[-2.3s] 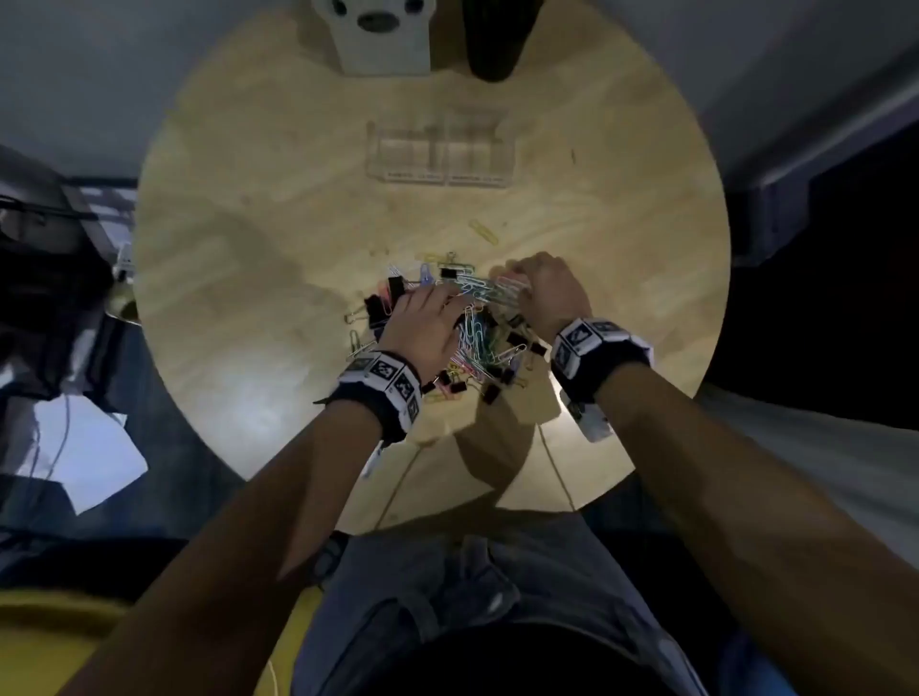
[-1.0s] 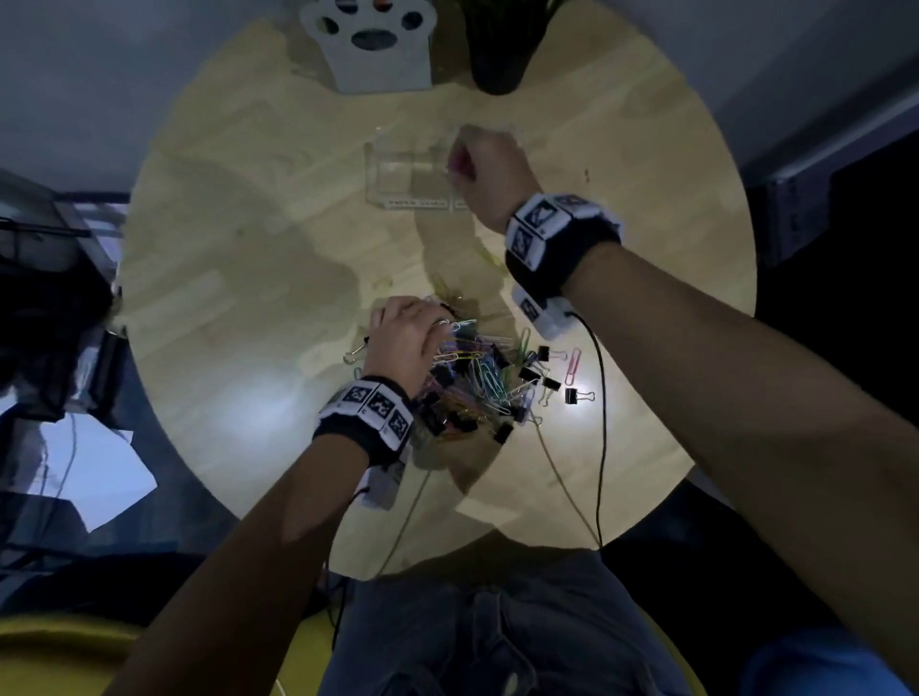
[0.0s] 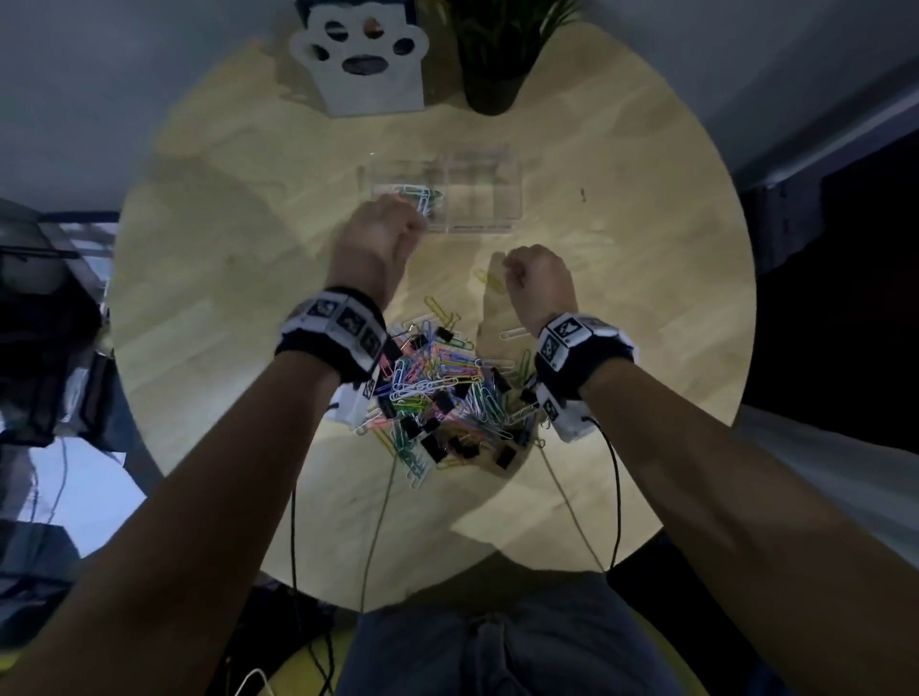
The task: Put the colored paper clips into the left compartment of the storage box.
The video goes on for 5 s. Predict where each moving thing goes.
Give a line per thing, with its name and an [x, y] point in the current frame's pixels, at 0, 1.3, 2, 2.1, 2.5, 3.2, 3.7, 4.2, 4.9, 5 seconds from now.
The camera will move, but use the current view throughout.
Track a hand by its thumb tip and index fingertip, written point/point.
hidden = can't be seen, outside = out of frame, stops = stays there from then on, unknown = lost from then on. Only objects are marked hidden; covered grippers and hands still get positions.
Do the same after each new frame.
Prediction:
black binder clip: hidden hidden hidden hidden hidden [459, 334] [533, 315] stops
green paper clips: hidden hidden hidden hidden hidden hidden [458, 336] [457, 353] [406, 161] [393, 160]
blue and white paper clips: hidden hidden hidden hidden hidden hidden [414, 336] [417, 333] [415, 340] [409, 317]
left hand: [413, 227]/[420, 229] [459, 361]/[454, 346] [410, 356]/[425, 337] [390, 342]/[408, 319] [371, 192]/[386, 177] [420, 350]/[408, 329] [401, 360]/[393, 344] [417, 343]/[411, 314] [396, 346]/[407, 333] [396, 324]/[400, 317]
right hand: [515, 270]/[508, 267] [571, 343]/[567, 330] [456, 214]/[462, 216] [427, 176]/[427, 177] [456, 188]/[438, 156] [459, 338]/[453, 323] [468, 341]/[474, 317] [483, 355]/[474, 333] [424, 166]/[423, 168] [417, 158]/[415, 164]

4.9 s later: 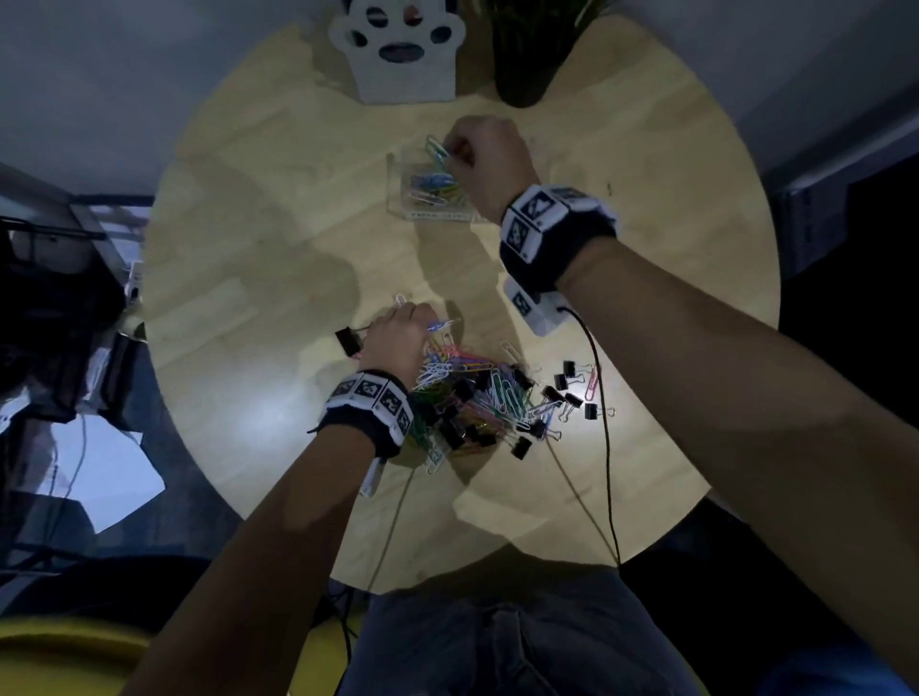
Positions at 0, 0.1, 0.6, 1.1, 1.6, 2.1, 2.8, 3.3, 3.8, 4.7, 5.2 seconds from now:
blue and white paper clips: [437, 327] [433, 304] [438, 177] hidden hidden hidden hidden hidden hidden hidden hidden
white paper clips: hidden hidden hidden [411, 318] [406, 305] [427, 367] [436, 266] [435, 179] hidden hidden hidden
left hand: [417, 333]/[429, 321] [419, 310]/[423, 303] [438, 172]/[431, 169] [407, 319]/[414, 303] [403, 312]/[411, 298] [436, 369]/[428, 361] [428, 268]/[418, 265] [431, 178]/[428, 162] [401, 378]/[394, 365] [380, 379]/[379, 372] [411, 375]/[392, 354]
right hand: [456, 154]/[454, 157] [449, 147]/[445, 153] [510, 234]/[492, 232] [442, 344]/[452, 324] [499, 345]/[498, 333] [517, 350]/[527, 349] [510, 366]/[475, 347] [498, 300]/[502, 298] [460, 160]/[456, 165] [479, 364]/[455, 342] [462, 350]/[465, 327]

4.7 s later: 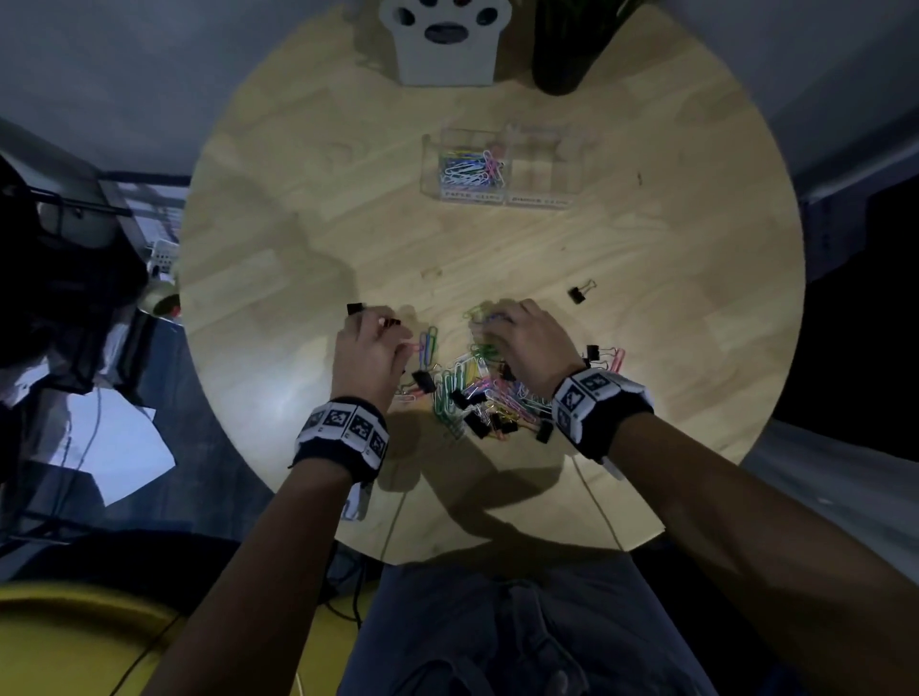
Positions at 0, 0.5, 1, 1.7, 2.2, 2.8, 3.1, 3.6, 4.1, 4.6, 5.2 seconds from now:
white and yellow paper clips: hidden hidden hidden [468, 307] [477, 324] [449, 230] [482, 145] hidden hidden hidden hidden
left hand: [406, 353]/[406, 347] [437, 351]/[419, 330] [451, 348]/[442, 327] [442, 301]/[453, 313] [469, 319]/[458, 312] [427, 228]/[427, 234] [461, 144]/[453, 140] [454, 288]/[459, 287] [473, 335]/[465, 331] [416, 340]/[419, 334] [434, 348]/[429, 339]
right hand: [504, 343]/[481, 321] [488, 330]/[491, 308] [558, 294]/[551, 291] [511, 344]/[515, 326] [528, 298]/[534, 296] [476, 128]/[464, 125] [559, 185]/[536, 186] [530, 301]/[515, 301] [518, 311]/[508, 305] [509, 313]/[512, 325] [489, 334]/[483, 321]

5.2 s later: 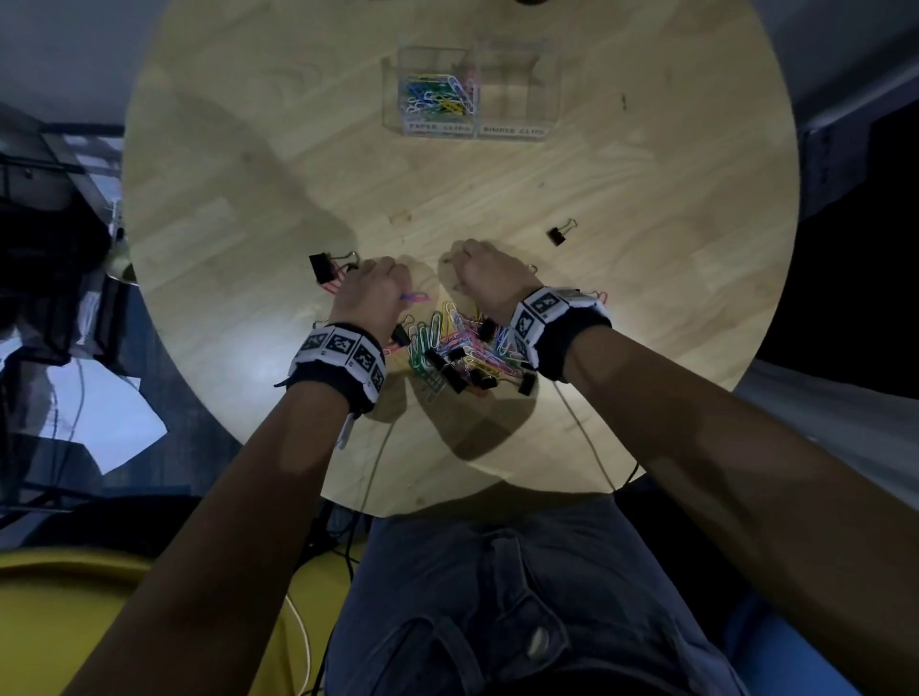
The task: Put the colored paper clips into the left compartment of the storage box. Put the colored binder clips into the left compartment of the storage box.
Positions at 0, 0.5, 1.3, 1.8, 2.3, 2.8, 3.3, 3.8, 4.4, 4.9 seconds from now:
small black binder clip: hidden hidden hidden [356, 273] [356, 273] [356, 273] [356, 273] [356, 273] [367, 284] [416, 243]
small black binder clip: hidden hidden hidden hidden hidden hidden [419, 306] [462, 278] stops
left hand: [408, 299]/[401, 290] [407, 298]/[407, 290] [444, 91]/[434, 77] [319, 302]/[342, 299] [352, 331]/[330, 312] [324, 359]/[325, 342] [333, 296]/[332, 294] [277, 267]/[283, 266] [343, 289]/[326, 275] [337, 293]/[332, 296]
right hand: [464, 281]/[458, 269] [512, 287]/[517, 292] [511, 220]/[516, 217] [435, 76]/[432, 74] [386, 249]/[365, 253] [434, 323]/[421, 314] [412, 316]/[425, 291] [460, 270]/[468, 277] [377, 280]/[357, 270] [397, 340]/[399, 333]

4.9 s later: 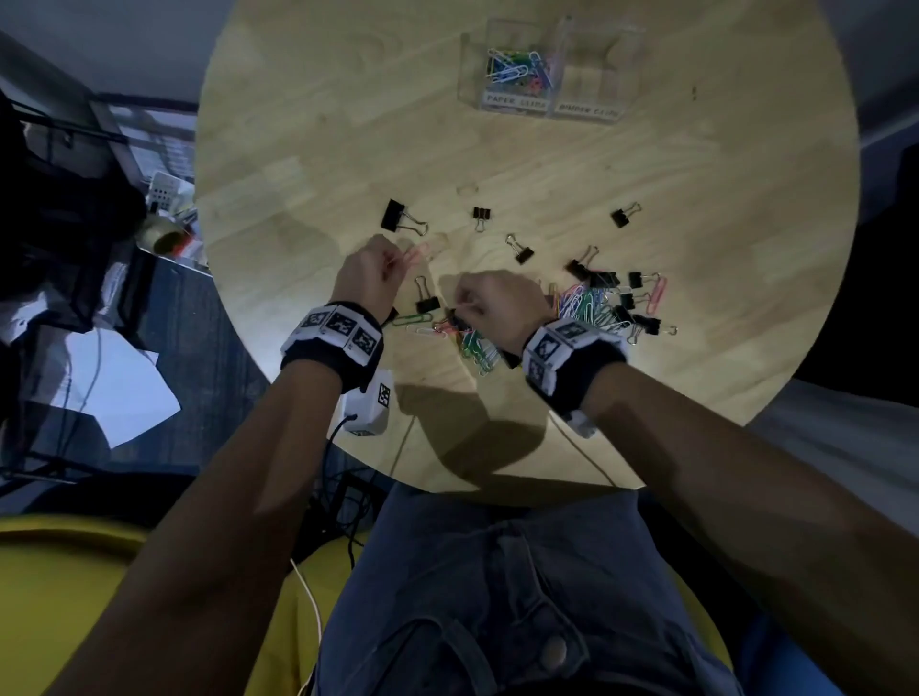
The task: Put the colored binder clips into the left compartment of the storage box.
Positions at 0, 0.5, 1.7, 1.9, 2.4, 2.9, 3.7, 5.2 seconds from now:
pink paper clips: [415, 254] [388, 302] [460, 264] [485, 154] [539, 61] hidden hidden hidden
left hand: [402, 256]/[395, 261] [385, 281]/[389, 307] [474, 271]/[480, 263] [500, 144]/[499, 152] [527, 44]/[518, 48] [460, 295]/[460, 289] [466, 331]/[456, 331] [473, 326]/[442, 321]
right hand: [459, 307]/[459, 302] [475, 298]/[472, 296] [522, 10]/[511, 27] [574, 16]/[552, 15] [621, 247]/[607, 248] [570, 323]/[559, 322] [571, 327]/[572, 330] [558, 348]/[553, 350]

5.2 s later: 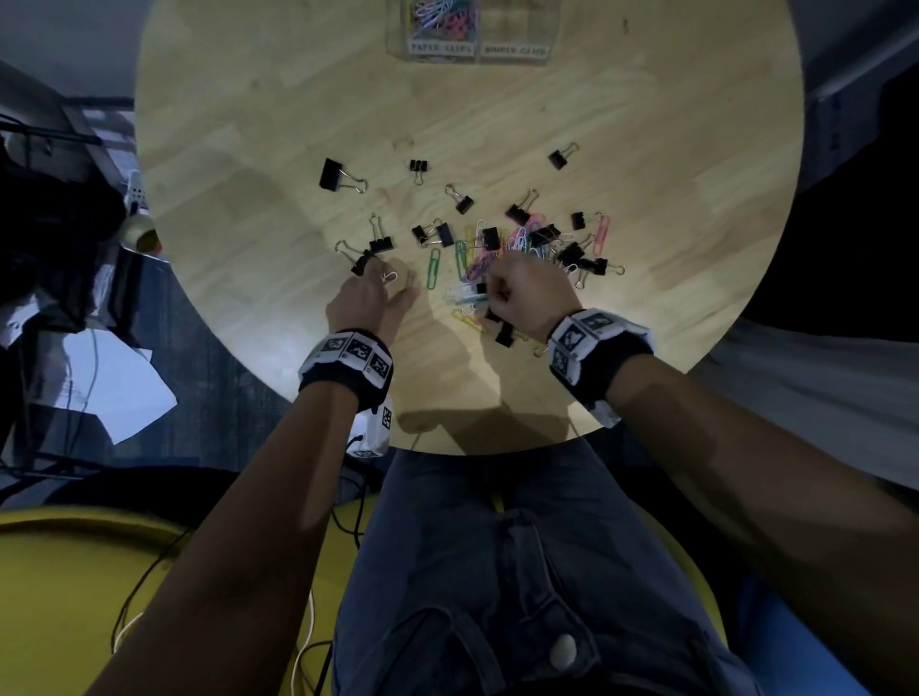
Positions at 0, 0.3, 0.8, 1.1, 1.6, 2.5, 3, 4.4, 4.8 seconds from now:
left hand: [416, 277]/[388, 276] [409, 272]/[392, 274] [408, 274]/[390, 280] [404, 233]/[392, 241] [394, 85]/[381, 93] [420, 142]/[422, 138] [436, 263]/[433, 247] [502, 192]/[501, 181] [511, 181]/[496, 179]
right hand: [500, 292]/[496, 294] [468, 302]/[453, 270] [478, 302]/[465, 290] [472, 198]/[478, 206] outside [485, 184]/[460, 172] [545, 191]/[544, 190] [614, 198]/[617, 204] [558, 220]/[554, 215]

